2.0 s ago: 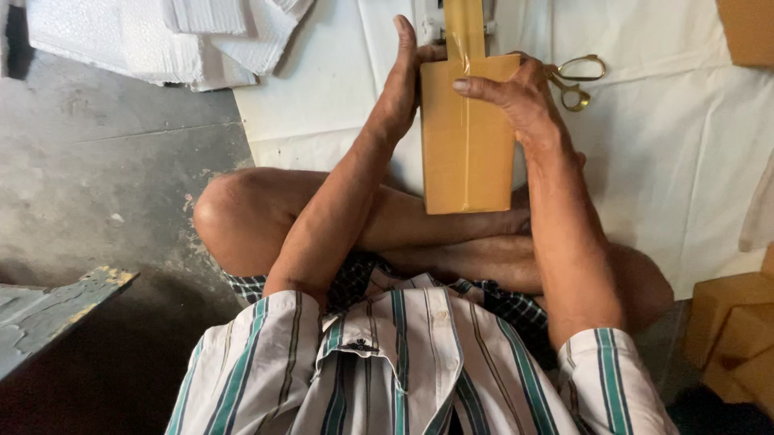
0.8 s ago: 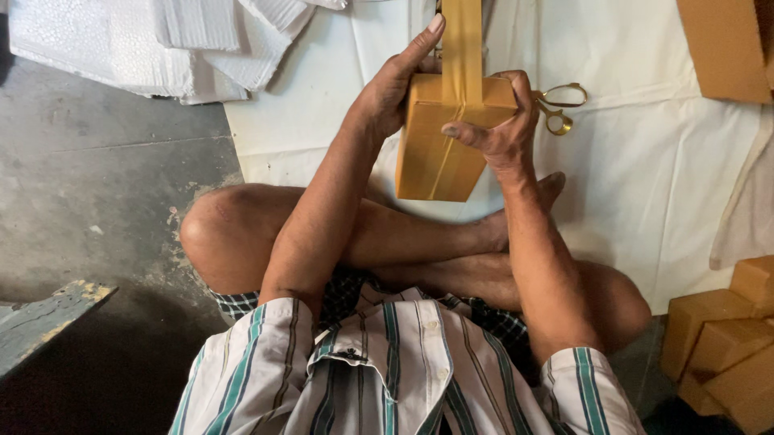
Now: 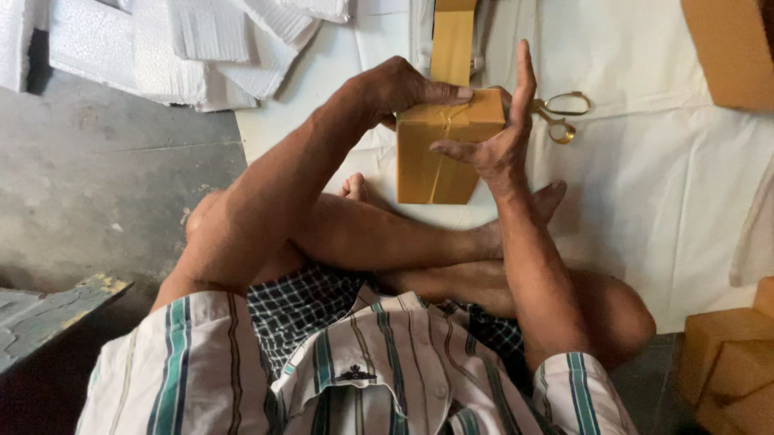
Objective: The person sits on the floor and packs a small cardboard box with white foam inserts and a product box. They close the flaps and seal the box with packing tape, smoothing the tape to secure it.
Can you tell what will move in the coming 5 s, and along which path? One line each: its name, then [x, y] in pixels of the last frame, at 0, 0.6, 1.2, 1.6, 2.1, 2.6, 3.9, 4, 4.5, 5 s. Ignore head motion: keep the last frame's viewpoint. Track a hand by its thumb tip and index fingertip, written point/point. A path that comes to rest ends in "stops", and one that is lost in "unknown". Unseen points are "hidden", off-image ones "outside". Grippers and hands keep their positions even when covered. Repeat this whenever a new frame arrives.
small brown cardboard box: [445, 145] [447, 142] [449, 150] [448, 158] [444, 160] [445, 168] [450, 163] [451, 163] [449, 161] [438, 208]
strip of brown packing tape: [452, 51] [449, 55] [454, 45] [453, 55] [453, 58] [455, 64] [458, 66] [459, 65] [454, 94] [435, 177]
left hand: [470, 96]/[443, 102] [474, 110]/[435, 111] [465, 79]/[445, 112] [460, 53]/[458, 83] [443, 31]/[460, 76] [463, 68]/[458, 89] [472, 65]/[460, 88] [469, 68]/[455, 87] [465, 70]/[452, 85] [456, 156]/[449, 163]
right hand: [432, 149]/[528, 54] [436, 149]/[532, 56] [442, 162]/[471, 97] [440, 170]/[468, 107] [437, 166]/[469, 108] [438, 166]/[462, 117] [445, 163]/[468, 114] [442, 161]/[466, 112] [462, 142]/[464, 114] [437, 226]/[468, 177]

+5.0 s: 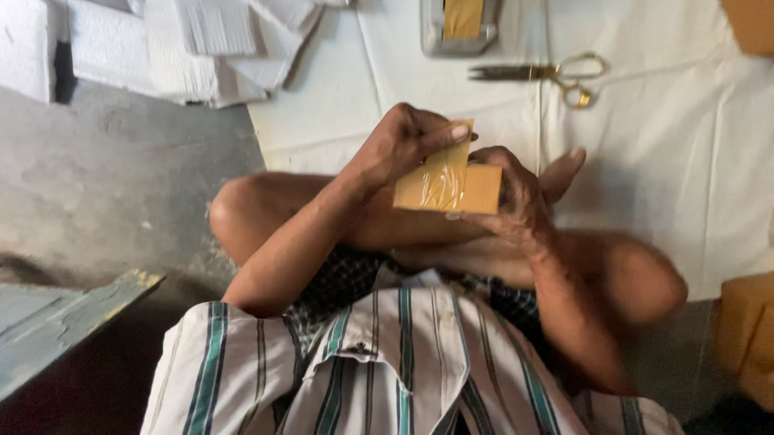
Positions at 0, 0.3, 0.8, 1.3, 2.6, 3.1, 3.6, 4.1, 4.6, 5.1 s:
small brown cardboard box: [450, 190] [470, 169] [466, 171] [464, 173] [462, 181] [466, 210] [455, 217] [458, 207] [451, 211] [465, 182]
strip of brown packing tape: [445, 160] [457, 205] hidden hidden hidden hidden hidden hidden hidden hidden
left hand: [462, 136]/[458, 144] [471, 196]/[474, 181] [472, 223]/[478, 209] [470, 215]/[475, 188] [419, 200]/[382, 174] [392, 178]/[404, 159] [392, 161]/[389, 143] [426, 183]/[406, 160] [415, 176]/[414, 171] [389, 163]/[394, 140]
right hand: [451, 207]/[477, 156] [507, 204]/[510, 171] [476, 194]/[497, 161] [474, 199]/[491, 168] [473, 200]/[465, 188] [524, 190]/[511, 166] [502, 199]/[495, 188] [501, 182]/[527, 162] [455, 168]/[484, 130] [590, 188]/[548, 147]

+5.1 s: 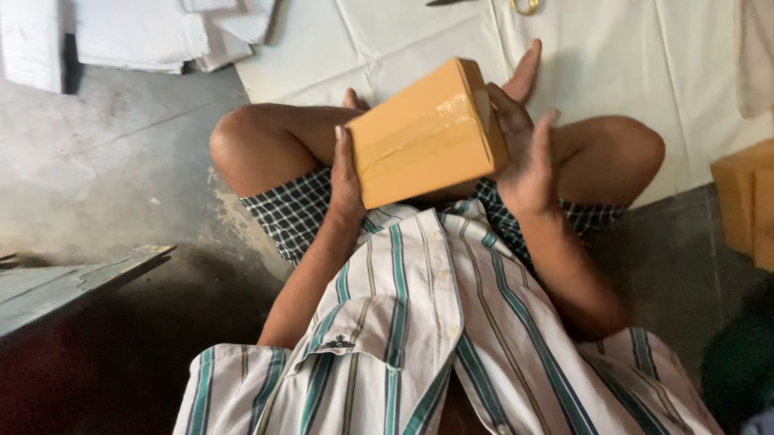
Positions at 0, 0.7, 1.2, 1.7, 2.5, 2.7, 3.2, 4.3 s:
small brown cardboard box: [423, 133] [432, 141] [463, 139] [457, 148] [451, 112] [452, 110] [440, 141] [444, 140]
left hand: [341, 128]/[349, 99] [351, 119]/[372, 105] [401, 142]/[412, 99] [460, 164]/[421, 99] [400, 124]/[389, 99] [345, 117]/[371, 89] [426, 185]/[406, 95] [403, 102]/[394, 72]
right hand: [552, 118]/[507, 76] [473, 148]/[487, 99] [521, 132]/[495, 111] [505, 132]/[471, 123] [499, 117]/[524, 58] [503, 114]/[527, 61] [476, 165]/[518, 106] [472, 115]/[465, 91]

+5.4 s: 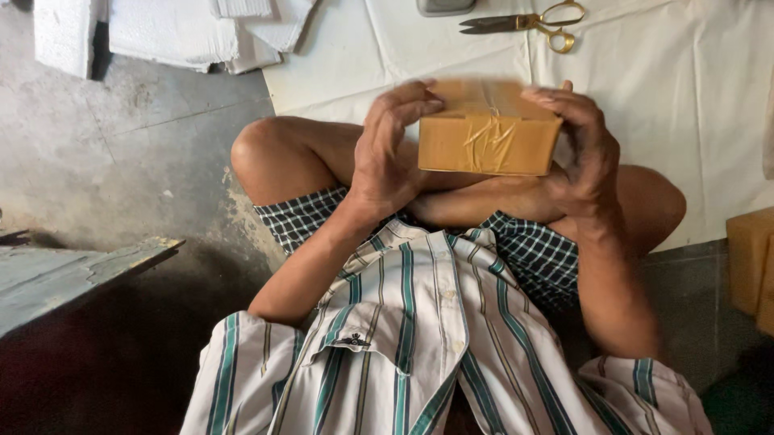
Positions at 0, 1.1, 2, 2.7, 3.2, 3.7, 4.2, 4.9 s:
small brown cardboard box: [489, 127] [484, 93] [481, 136] [480, 149] [470, 135] [487, 98] [497, 137] [467, 144]
left hand: [439, 152]/[429, 109] [457, 164]/[472, 151] [462, 161]/[445, 96] [469, 150]/[448, 106] [466, 133]/[429, 111] [490, 145]/[491, 105] [466, 137]/[442, 75] [462, 142]/[422, 62]
right hand: [523, 148]/[547, 110] [523, 144]/[538, 123] [517, 169]/[539, 109] [518, 134]/[529, 90] [506, 123]/[548, 76] [506, 97]/[538, 52] [545, 146]/[544, 94] [512, 161]/[512, 106]

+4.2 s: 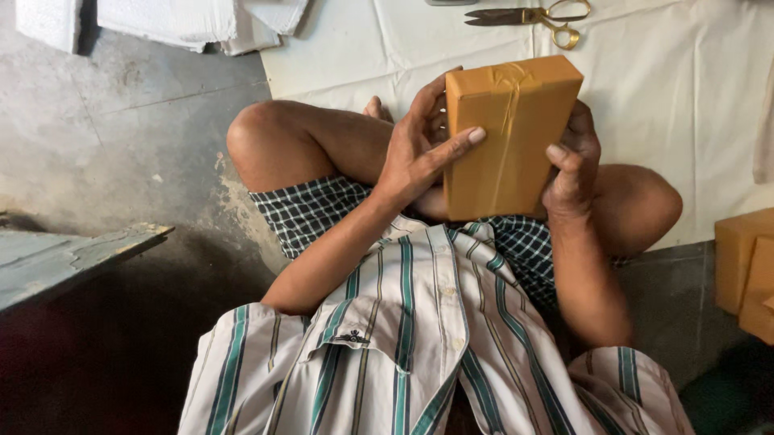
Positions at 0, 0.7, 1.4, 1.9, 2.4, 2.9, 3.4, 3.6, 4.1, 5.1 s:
small brown cardboard box: [508, 137] [478, 142] [461, 115] [454, 116] [454, 116] [454, 116] [454, 116] [454, 116] [460, 119] [466, 123]
strip of brown packing tape: hidden hidden hidden outside outside outside outside [452, 22] [474, 41] [465, 53]
left hand: [476, 135]/[453, 71] [472, 140]/[435, 57] [454, 43]/[440, 57] [420, 6]/outside [416, 17]/outside outside outside outside/[435, 4] [451, 40]/[446, 23] [449, 51]/[440, 38]
right hand: [551, 147]/[552, 95] [519, 162]/[521, 106] [485, 52]/[479, 52] outside outside [448, 2]/[445, 12] [439, 17]/[438, 19] [465, 37]/[473, 12] [493, 45]/[491, 10] [489, 61]/[501, 38]

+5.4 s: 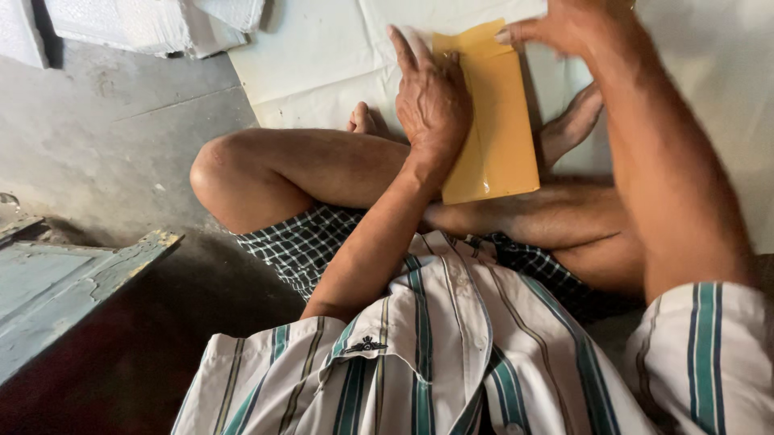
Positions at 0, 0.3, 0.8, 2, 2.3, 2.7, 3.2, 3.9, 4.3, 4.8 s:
small brown cardboard box: [486, 123] [487, 127] [483, 203] [491, 218] [454, 200] [435, 178] [480, 143] [481, 116] [484, 116] [497, 137]
strip of brown packing tape: [472, 42] [467, 41] [492, 149] [499, 203] hidden hidden hidden hidden hidden hidden
left hand: [454, 56]/[411, 33] [442, 60]/[390, 50] [476, 167]/[454, 136] [468, 210]/[472, 178] [474, 196]/[467, 139] [382, 150]/[391, 110] [426, 127]/[419, 82] [405, 59]/[408, 52] [379, 86]/[405, 83] [387, 92]/[421, 108]
right hand: [496, 48]/[536, 11] [485, 60]/[512, 36] [514, 165]/[527, 121] [560, 184]/[537, 167] [517, 184]/[489, 160] [484, 166]/[478, 142] [528, 123]/[516, 116] [551, 94]/[558, 60] [518, 188]/[571, 119] [535, 219]/[608, 160]

